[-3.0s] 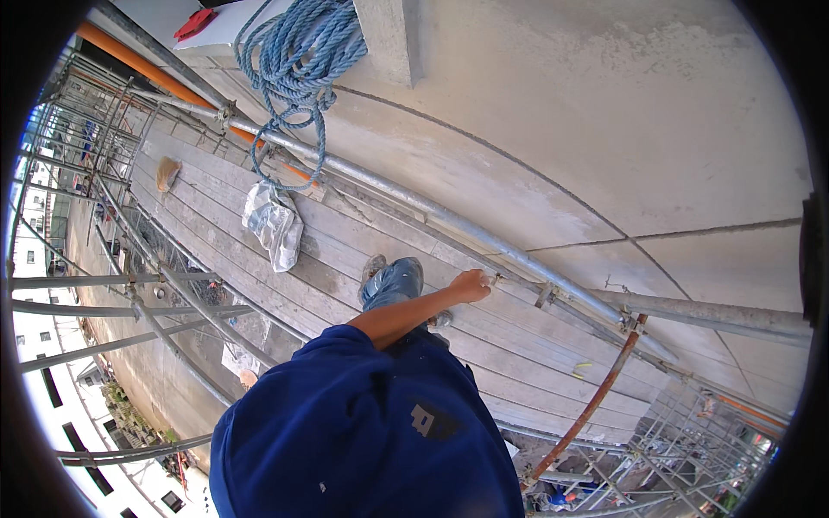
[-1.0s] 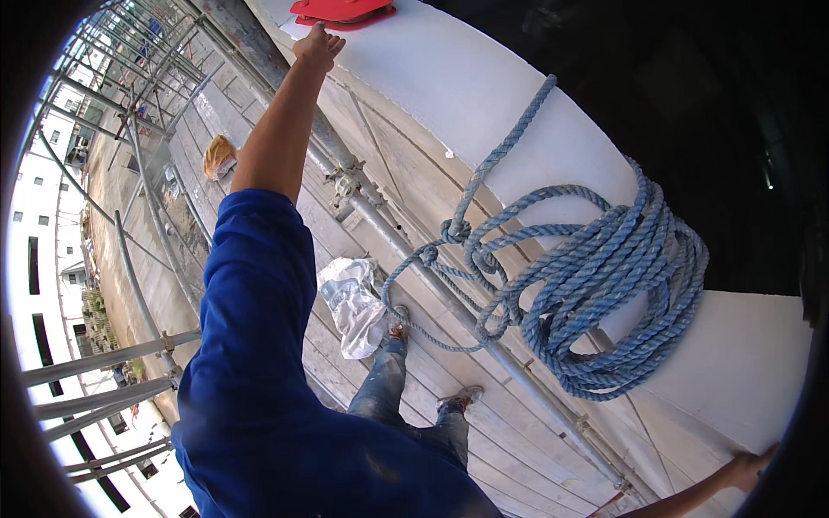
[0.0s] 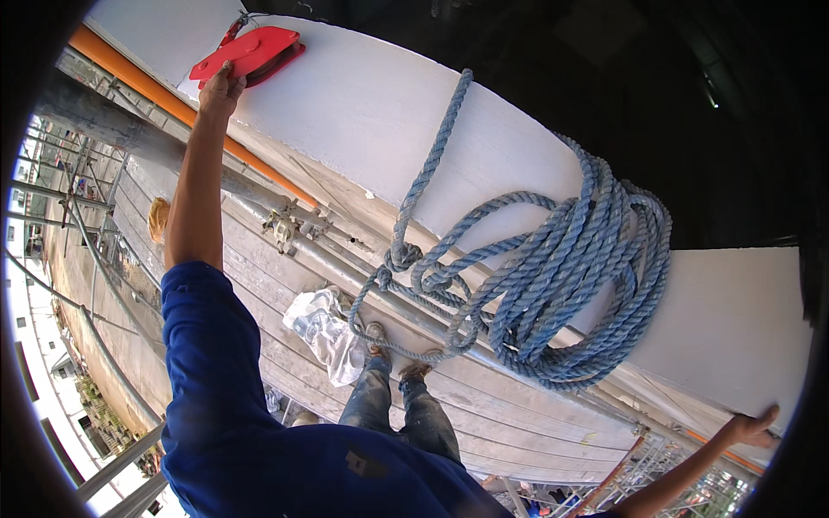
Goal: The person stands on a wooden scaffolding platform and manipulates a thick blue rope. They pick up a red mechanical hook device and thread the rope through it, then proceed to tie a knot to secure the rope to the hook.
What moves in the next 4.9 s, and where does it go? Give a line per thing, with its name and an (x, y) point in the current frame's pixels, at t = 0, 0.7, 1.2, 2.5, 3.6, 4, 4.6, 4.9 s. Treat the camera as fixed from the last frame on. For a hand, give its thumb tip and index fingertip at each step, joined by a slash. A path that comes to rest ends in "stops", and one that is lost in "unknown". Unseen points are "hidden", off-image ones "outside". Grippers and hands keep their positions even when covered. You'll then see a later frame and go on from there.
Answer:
red pulley block with hook: (253, 56) (345, 143) (347, 115) (338, 126) stops
thick blue rope: (563, 265) (563, 265) (557, 247) (553, 241) (525, 281) (536, 393) (521, 358) (509, 372)
left hand: (231, 58)/(233, 59) (311, 98)/(310, 107) (330, 95)/(323, 112) (334, 434)/(362, 398) (272, 454)/(290, 461) (340, 431)/(299, 395) (318, 447)/(317, 434) (219, 484)/(215, 475)

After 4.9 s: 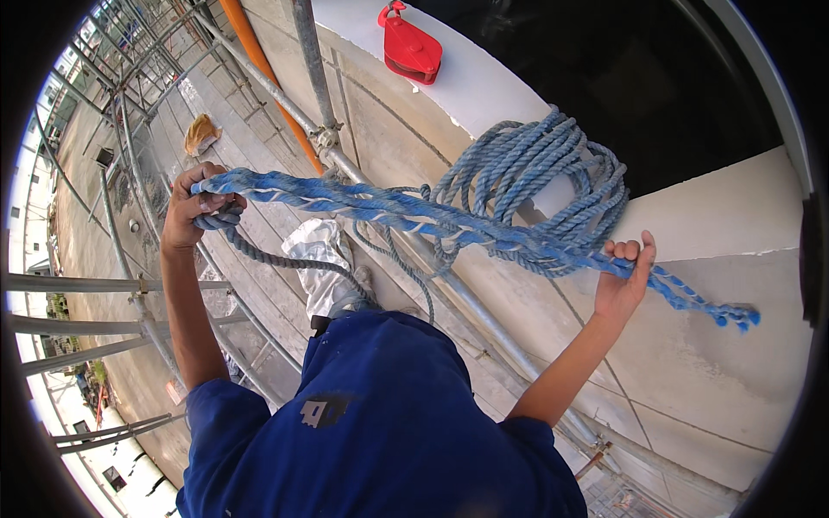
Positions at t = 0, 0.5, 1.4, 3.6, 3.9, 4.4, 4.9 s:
red pulley block with hook: (411, 49) (411, 49) (407, 43) (474, 87) stops
thick blue rope: (486, 188) (474, 183) (422, 154) (499, 162) (512, 154) (508, 177) (487, 162)
left hand: (221, 197)/(222, 191) (131, 175)/(150, 153) (206, 185)/(214, 175) (89, 147)/(133, 109) (326, 229)/(359, 208) (450, 147)/(457, 144) (392, 238)/(374, 239)
right hand: (648, 253)/(638, 234) (417, 213)/(397, 225) (397, 63)/(441, 37) (331, 219)/(351, 228) (355, 181)/(365, 192) (550, 160)/(562, 189) (412, 173)/(406, 174)

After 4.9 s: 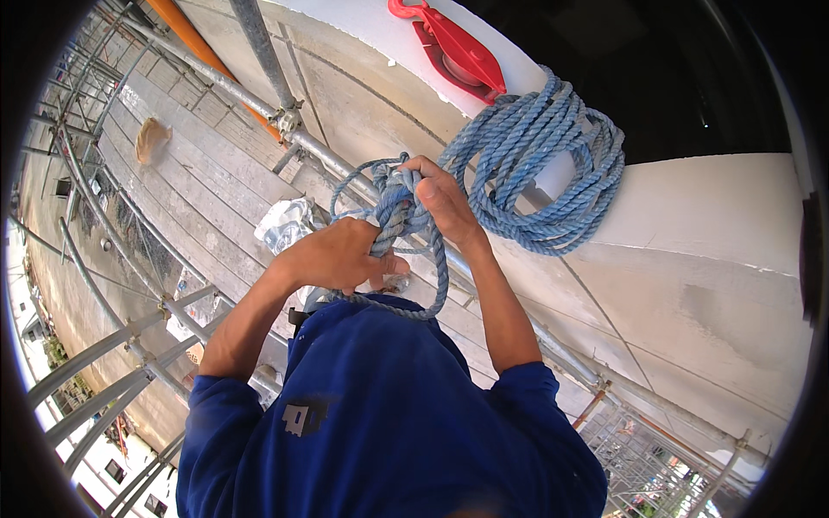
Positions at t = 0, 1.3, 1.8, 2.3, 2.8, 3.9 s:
thick blue rope: (499, 162) (419, 147) (386, 160) (394, 126) (485, 107) (437, 101)
left hand: (401, 262)/(377, 260) (317, 254)/(310, 240) (239, 220)/(231, 221) (122, 184)/(131, 198) (269, 247)/(284, 220) (283, 113)/(297, 85)
right hand: (416, 190)/(401, 179) (482, 69)/(461, 71) (508, 116)/(472, 115) (430, 190)/(420, 186) (318, 116)/(319, 135) (345, 51)/(355, 66)

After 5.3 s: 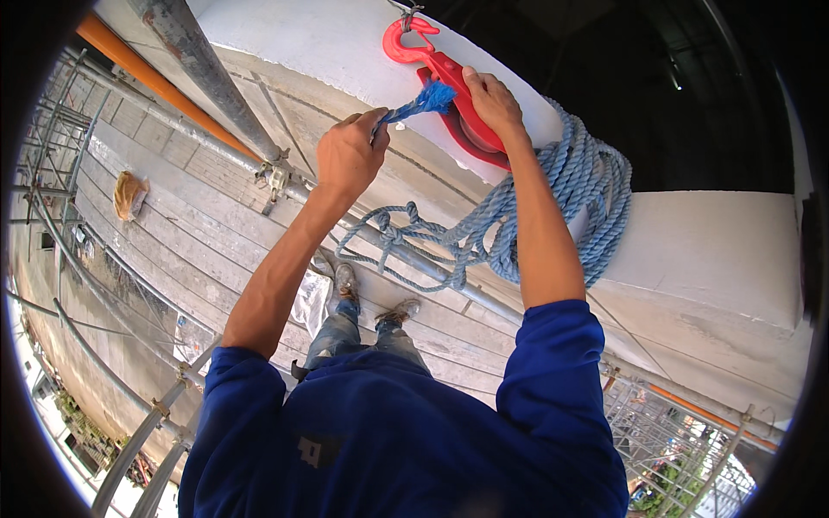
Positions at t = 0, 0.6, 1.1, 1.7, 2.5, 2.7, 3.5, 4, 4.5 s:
thick blue rope: (560, 194) (562, 187) (569, 182) (563, 184) (514, 215) (509, 219) (514, 222) (524, 216) (517, 215)
left hand: (383, 126)/(383, 112) (407, 106)/(404, 87) (416, 88)/(409, 69) (411, 120)/(406, 107) (430, 108)/(426, 93) (435, 102)/(428, 91) (346, 191)/(347, 207) (400, 129)/(386, 144) (397, 151)/(389, 161)
right hand: (466, 70)/(477, 76) (436, 106)/(467, 66) (428, 133)/(434, 65) (430, 127)/(423, 80) (460, 63)/(467, 73) (464, 69)/(473, 87) (520, 66)/(528, 84) (521, 62)/(532, 76) (484, 70)/(489, 75)

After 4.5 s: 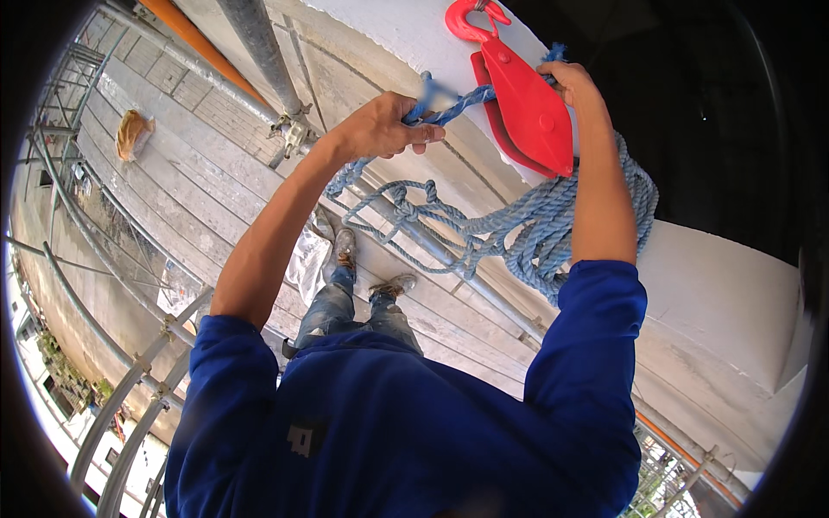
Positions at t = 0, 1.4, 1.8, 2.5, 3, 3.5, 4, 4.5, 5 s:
thick blue rope: (547, 220) (537, 221) (529, 217) (521, 217) (519, 214) (517, 215) (564, 212) (562, 210) (543, 216)
left hand: (446, 133)/(432, 140) (418, 27)/(425, 15) (448, 40)/(438, 30) (479, 30)/(457, 59) (496, 92)/(471, 90) (473, 83)/(461, 73) (471, 85)/(459, 72) (474, 84)/(463, 75) (417, 197)/(407, 198)
right hand: (538, 65)/(540, 70) (569, 83)/(565, 80) (565, 77)/(563, 75) (581, 97)/(576, 91) (581, 97)/(577, 90) (544, 187)/(555, 182) (413, 370)/(411, 380) (573, 131)/(577, 95) (564, 92)/(567, 95)

